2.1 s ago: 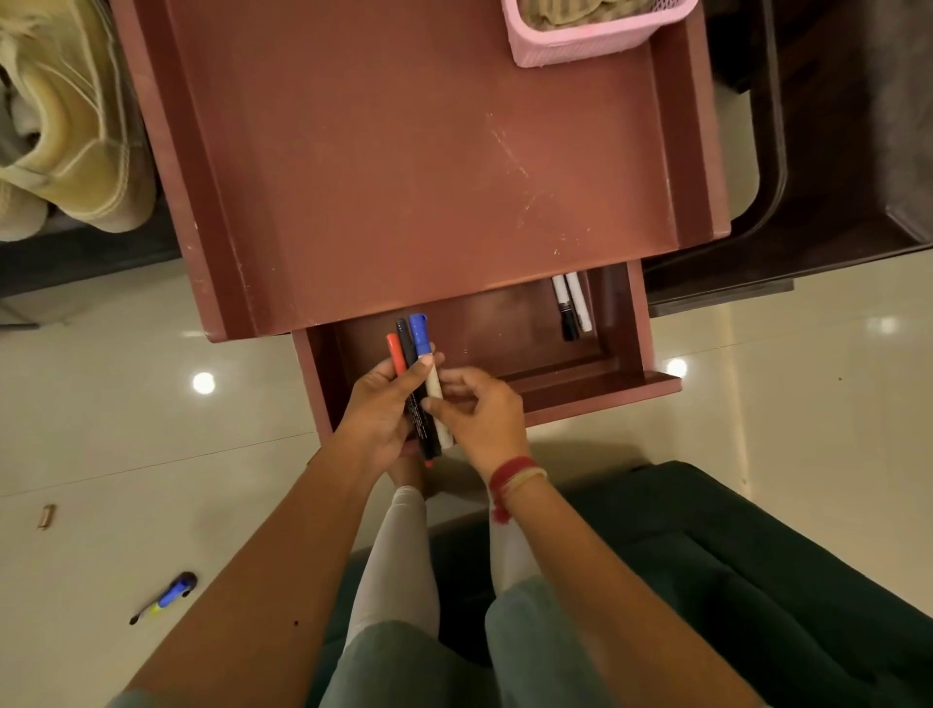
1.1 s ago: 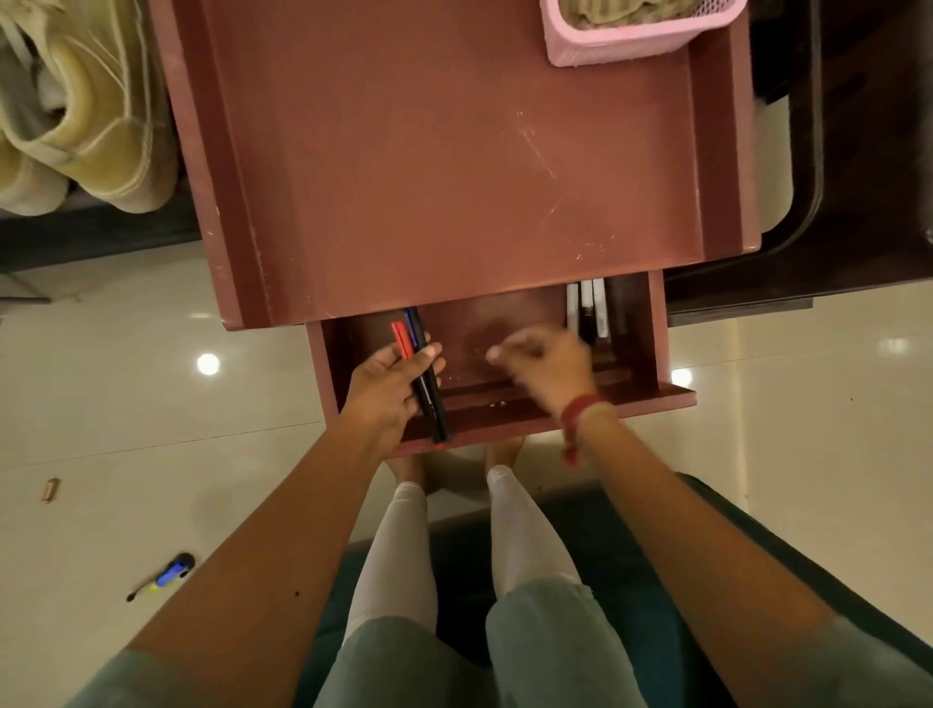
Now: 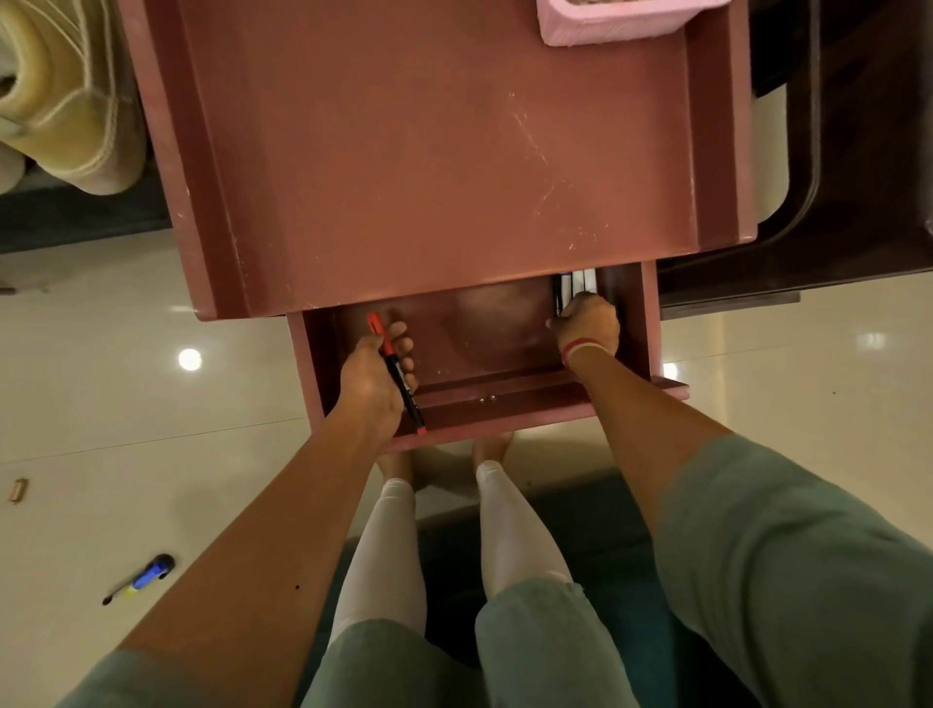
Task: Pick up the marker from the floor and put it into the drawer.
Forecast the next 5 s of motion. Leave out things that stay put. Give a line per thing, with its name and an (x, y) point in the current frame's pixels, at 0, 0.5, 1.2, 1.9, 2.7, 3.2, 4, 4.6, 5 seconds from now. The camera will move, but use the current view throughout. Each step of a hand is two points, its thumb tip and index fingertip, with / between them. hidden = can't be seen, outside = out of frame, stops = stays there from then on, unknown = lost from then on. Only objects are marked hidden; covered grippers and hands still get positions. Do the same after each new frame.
black marker with red cap: (397, 372) (405, 364) (505, 318) (554, 300) hidden hidden hidden hidden hidden
left hand: (380, 339)/(411, 328) (388, 336)/(409, 323) (419, 323)/(421, 323) (400, 344)/(408, 338) outside outside outside outside outside
right hand: (549, 319)/(565, 315) (561, 318)/(580, 317) (501, 323)/(507, 320) (555, 314)/(563, 313) (615, 526)/(595, 518) (368, 543)/(333, 588) outside outside outside

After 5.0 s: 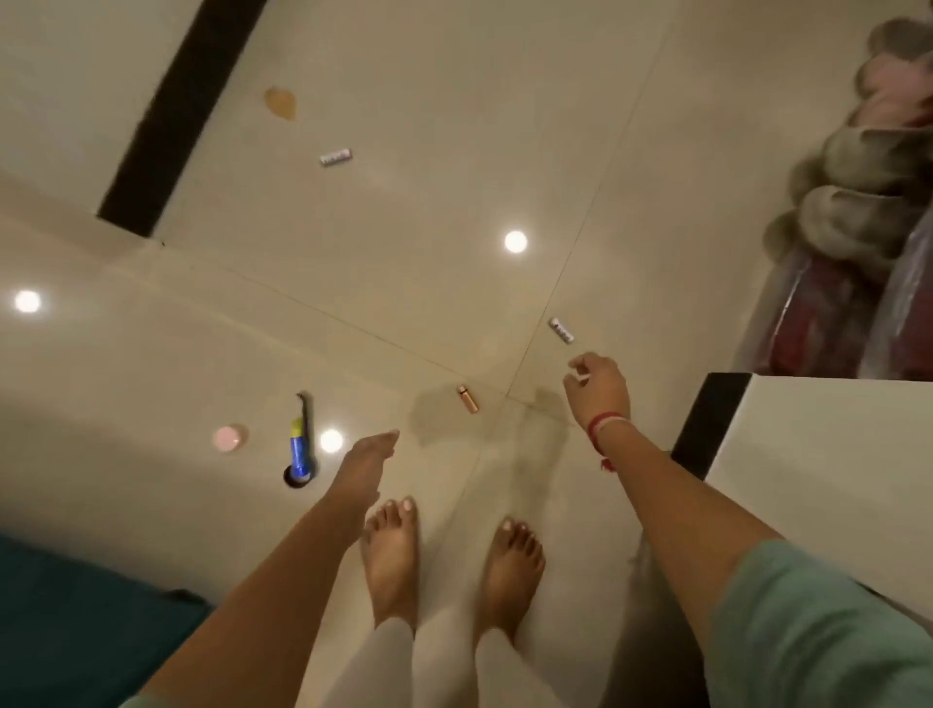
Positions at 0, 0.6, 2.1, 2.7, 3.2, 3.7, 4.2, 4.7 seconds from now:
white battery: (561, 330) (482, 380) (228, 452) (270, 340) (263, 420) (250, 477) (237, 529) (228, 521)
copper battery: (468, 397) (468, 397) hidden (288, 354) (297, 433) (292, 475) (287, 513) hidden
white battery: (335, 156) (335, 156) (335, 156) (328, 159) (264, 386) (175, 529) (200, 526) (190, 514)
black strap: (308, 441) (308, 441) (308, 441) (308, 441) (308, 441) (308, 441) (333, 439) (246, 489)
left hand: (397, 432)/(397, 441) (393, 394)/(412, 395) (174, 388)/(185, 417) (244, 316)/(252, 318) (213, 387)/(254, 388) (188, 479)/(183, 518) (211, 492)/(215, 499) (212, 476)/(225, 473)
right hand: (569, 380)/(569, 370) (476, 384)/(479, 385) (248, 402)/(239, 402) (343, 165)/(334, 151) (263, 394)/(262, 388) (265, 474)/(256, 473) (310, 416)/(312, 419) (211, 465)/(206, 471)

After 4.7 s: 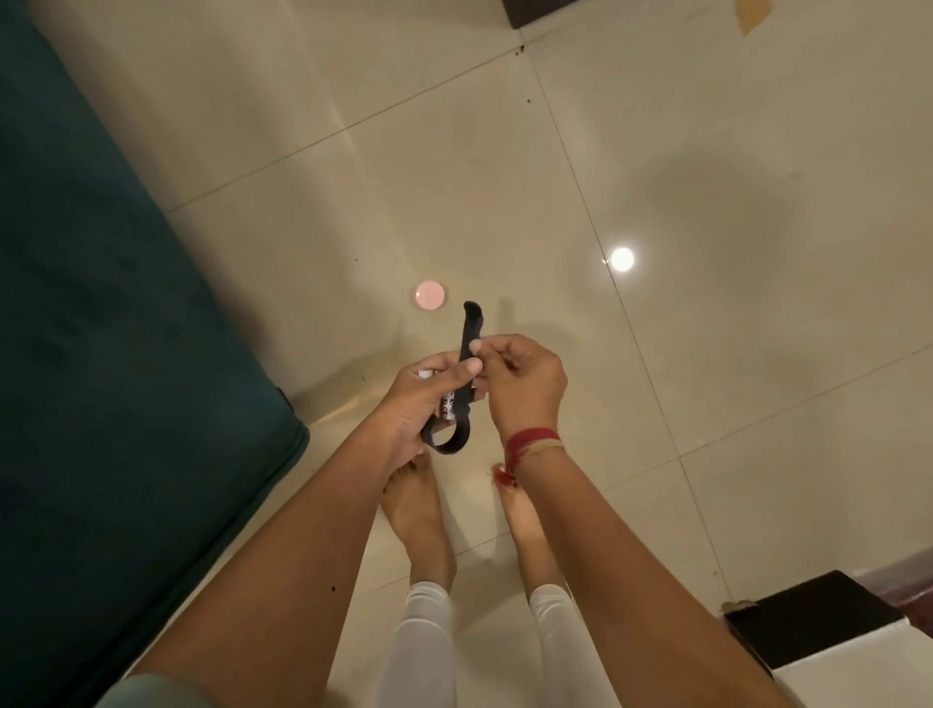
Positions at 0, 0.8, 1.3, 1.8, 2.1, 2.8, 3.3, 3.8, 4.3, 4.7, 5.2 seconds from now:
white battery: (426, 374) (356, 396) (335, 369) (476, 505) hidden hidden hidden hidden outside outside outside
black strap: (465, 380) (372, 400) (354, 371) (469, 453) hidden hidden hidden hidden outside outside outside
blue and yellow glue stick: (505, 359) (541, 360) (427, 307) (738, 467) hidden hidden hidden hidden outside outside outside
small round pink container: (430, 295) (430, 295) (423, 296) (674, 432) hidden hidden hidden hidden outside outside outside
left hand: (481, 361)/(484, 363) (401, 366)/(387, 376) (377, 338)/(368, 347) (543, 374)/(506, 409) unknown
right hand: (479, 345)/(474, 348) (524, 358)/(525, 352) (428, 309)/(429, 282) (599, 426)/(692, 410) unknown

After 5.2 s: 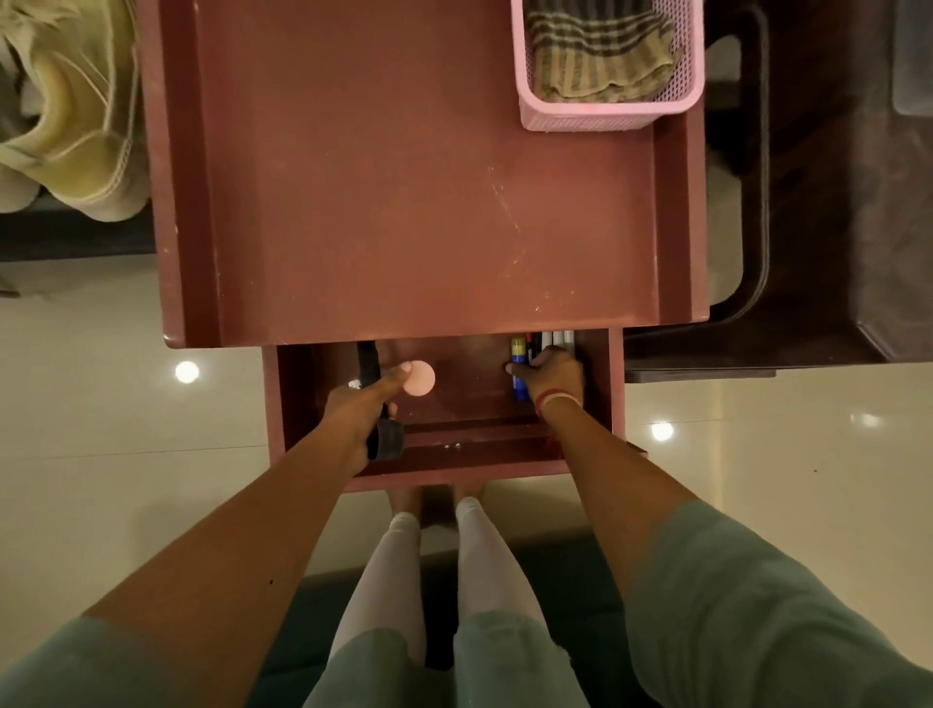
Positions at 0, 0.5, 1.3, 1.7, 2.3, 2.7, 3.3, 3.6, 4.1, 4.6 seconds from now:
white battery: hidden hidden hidden hidden (385, 405) (373, 407) (372, 415) (383, 404) (357, 415) (384, 397)
white battery: (354, 384) (364, 396) (358, 390) (356, 389) (389, 399) (352, 378) (382, 400) (435, 358) (434, 358) (452, 352)
black strap: (375, 397) (377, 414) (370, 404) (375, 401) (451, 382) (447, 362) (459, 356) stops
small round pink container: (417, 378) (433, 397) (485, 367) (494, 363) stops
left hand: (412, 364)/(399, 381) (424, 380)/(417, 392) (392, 372)/(407, 369) (401, 366)/(400, 368) (370, 346)/(398, 377) (373, 381)/(381, 367) (378, 378)/(377, 379) (384, 375)/(388, 374) (345, 395)/(360, 379) (387, 389)/(377, 369)
right hand: (506, 365)/(527, 371) (446, 402)/(447, 391) (480, 381)/(480, 346) (419, 397)/(440, 370) (480, 390)/(471, 381) (455, 373)/(461, 369) (477, 364)/(482, 365) (440, 392)/(441, 362) (445, 350)/(444, 349) (448, 352)/(467, 357)

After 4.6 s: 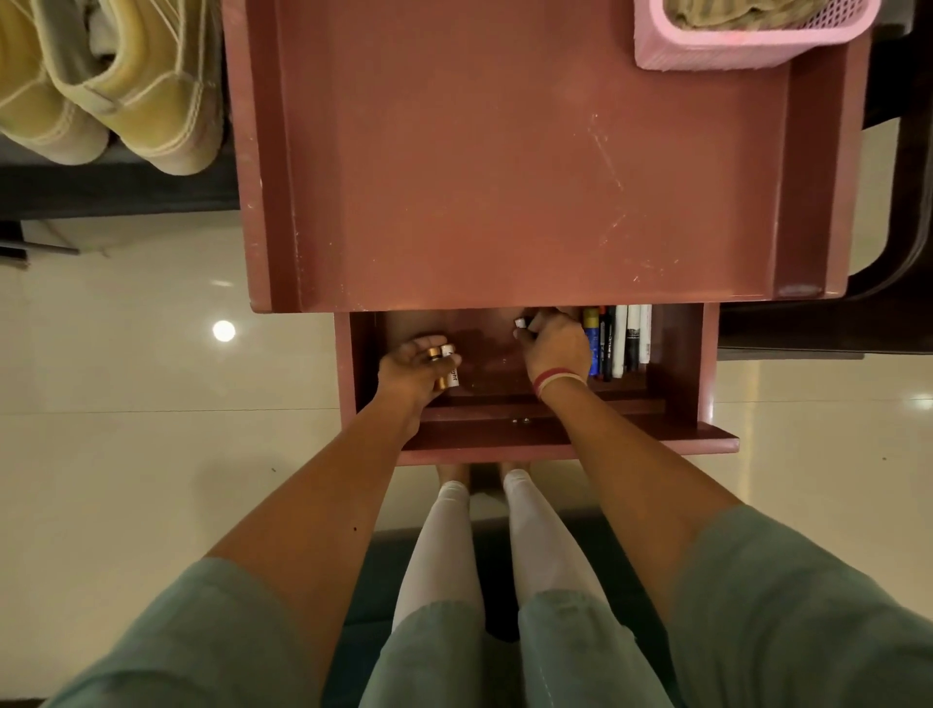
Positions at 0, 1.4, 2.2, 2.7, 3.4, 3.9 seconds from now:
white battery: (450, 366) (526, 323) (526, 323) (526, 323) hidden hidden
copper battery: (437, 368) (462, 365) (512, 331) (525, 342) hidden hidden
reddish-brown drawer: (525, 382) (525, 382) (525, 382) (536, 385) (534, 340) (526, 310)
left hand: (459, 359)/(449, 338) (464, 356)/(467, 340) (435, 353)/(443, 346) (334, 459)/(381, 464) (294, 406)/(395, 384) (305, 293)/(392, 305)
right hand: (518, 322)/(536, 328) (492, 349)/(499, 345) (504, 341)/(518, 341) (672, 451)/(652, 466) (725, 374)/(622, 358) (660, 299)/(608, 304)

